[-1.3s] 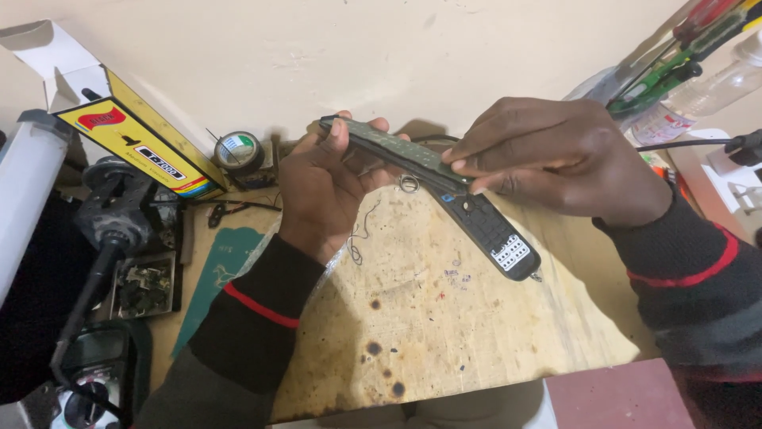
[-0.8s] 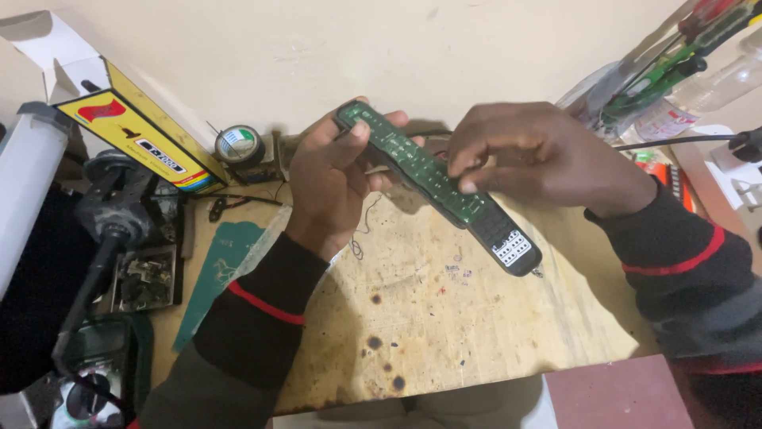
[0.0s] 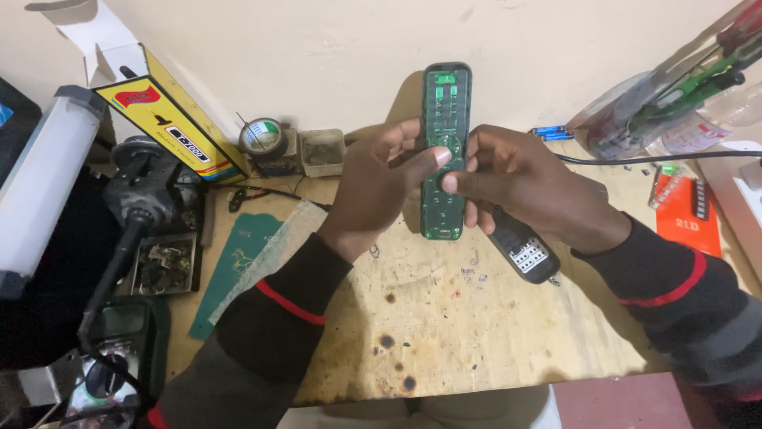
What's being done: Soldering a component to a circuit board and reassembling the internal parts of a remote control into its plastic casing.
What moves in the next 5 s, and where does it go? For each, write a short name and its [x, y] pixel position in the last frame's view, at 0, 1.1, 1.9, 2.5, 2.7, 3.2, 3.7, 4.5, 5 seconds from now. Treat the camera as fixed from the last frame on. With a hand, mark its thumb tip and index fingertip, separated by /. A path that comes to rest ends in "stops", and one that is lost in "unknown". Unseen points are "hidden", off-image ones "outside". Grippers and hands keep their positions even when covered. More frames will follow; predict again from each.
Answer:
green circuit board: [444, 155] [452, 187] [447, 188] [461, 149] [447, 135] [466, 129] hidden hidden hidden
black remote back casing with battery compartment: [444, 151] [452, 184] [447, 184] [461, 145] [447, 132] [467, 125] [445, 141] [435, 149] [439, 161]
left hand: [444, 150]/[456, 133] [442, 144]/[455, 148] [442, 141]/[447, 171] [448, 150]/[460, 149] [436, 135]/[444, 158] [453, 157]/[463, 157] [447, 147]/[462, 182] [423, 137]/[467, 127] [433, 138]/[471, 137]
right hand: [442, 184]/[464, 184] [466, 148]/[479, 172] [458, 156]/[467, 169] [464, 164]/[483, 157] [445, 192]/[471, 171] [464, 159]/[467, 156] [459, 168]/[452, 172] [490, 120]/[487, 130] [481, 128]/[482, 135]

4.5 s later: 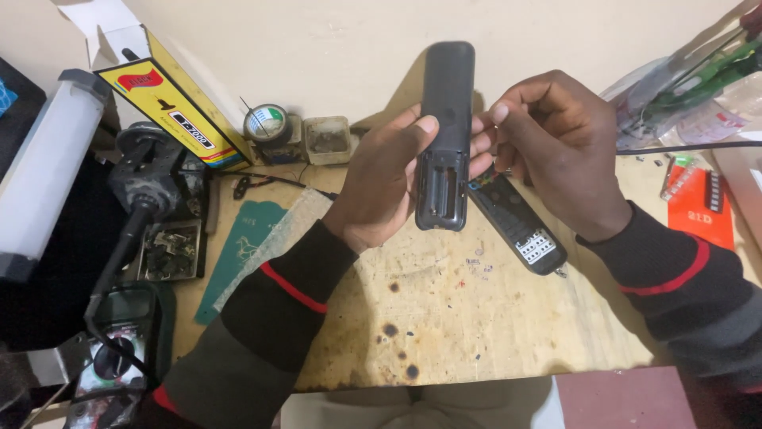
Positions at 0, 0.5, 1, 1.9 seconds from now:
black remote back casing with battery compartment: [444, 136] [447, 148] [441, 170] [446, 162]
left hand: [432, 122]/[477, 114] [442, 124]/[480, 125] [447, 139]/[478, 149] [448, 147]/[467, 143]
right hand: [500, 106]/[497, 117] [491, 114]/[492, 122] [470, 135]/[458, 130] [474, 132]/[465, 117]

